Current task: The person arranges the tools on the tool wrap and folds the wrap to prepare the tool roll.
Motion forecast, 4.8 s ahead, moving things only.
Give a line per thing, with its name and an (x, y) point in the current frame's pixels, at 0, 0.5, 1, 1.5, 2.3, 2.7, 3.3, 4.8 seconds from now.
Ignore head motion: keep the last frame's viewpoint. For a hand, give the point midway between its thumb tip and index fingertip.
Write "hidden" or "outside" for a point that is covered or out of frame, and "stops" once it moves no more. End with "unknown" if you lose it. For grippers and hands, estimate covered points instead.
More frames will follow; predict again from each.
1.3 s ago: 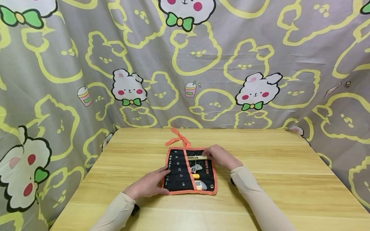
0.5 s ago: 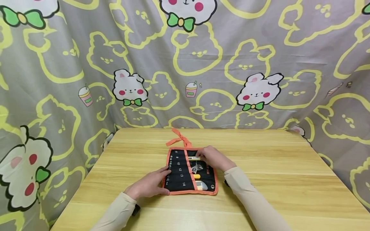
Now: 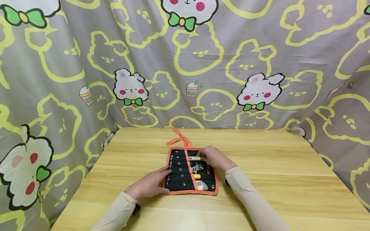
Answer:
right hand: (199, 159) (198, 159) (195, 159) (193, 160) (198, 162) (208, 170) (206, 191) (203, 191)

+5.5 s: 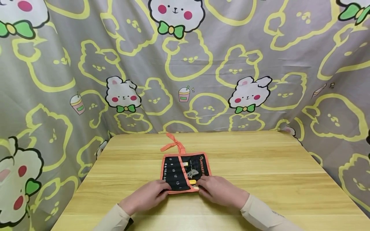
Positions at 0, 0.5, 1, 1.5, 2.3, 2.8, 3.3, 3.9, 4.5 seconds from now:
black tool wrap with orange trim: (186, 174) (186, 172) (185, 171) (184, 170) (188, 175) (191, 181) (193, 186) (191, 183) (190, 180)
slim pale yellow utility knife: (186, 164) (186, 164) (186, 164) (186, 164) (189, 169) (192, 176) (194, 181) (193, 180) hidden
left hand: (170, 195) (169, 190) (170, 180) (170, 179) (174, 188) (178, 197) (180, 199) (179, 190) (176, 182)
right hand: (197, 191) (197, 186) (196, 179) (195, 176) (199, 185) (203, 191) (206, 195) (204, 186) (203, 179)

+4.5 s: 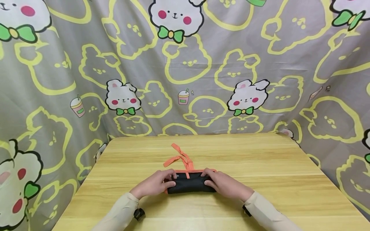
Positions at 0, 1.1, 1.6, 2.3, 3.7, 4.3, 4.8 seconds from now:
black tool wrap with orange trim: (190, 182) (193, 178) (191, 179) (193, 182) (201, 195) (201, 195) (202, 198)
left hand: (176, 184) (178, 180) (178, 182) (182, 183) (145, 166) (157, 189) (183, 218)
right hand: (203, 181) (204, 176) (203, 181) (207, 181) (262, 165) (257, 191) (219, 218)

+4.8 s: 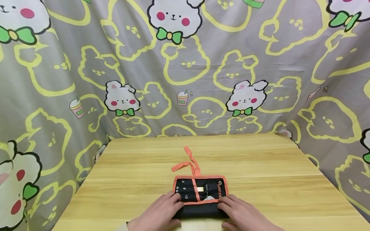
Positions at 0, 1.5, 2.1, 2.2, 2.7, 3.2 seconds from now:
left hand: (182, 219) (187, 203) (190, 193) stops
right hand: (218, 219) (215, 201) (213, 189) (213, 190) (213, 193) (214, 197)

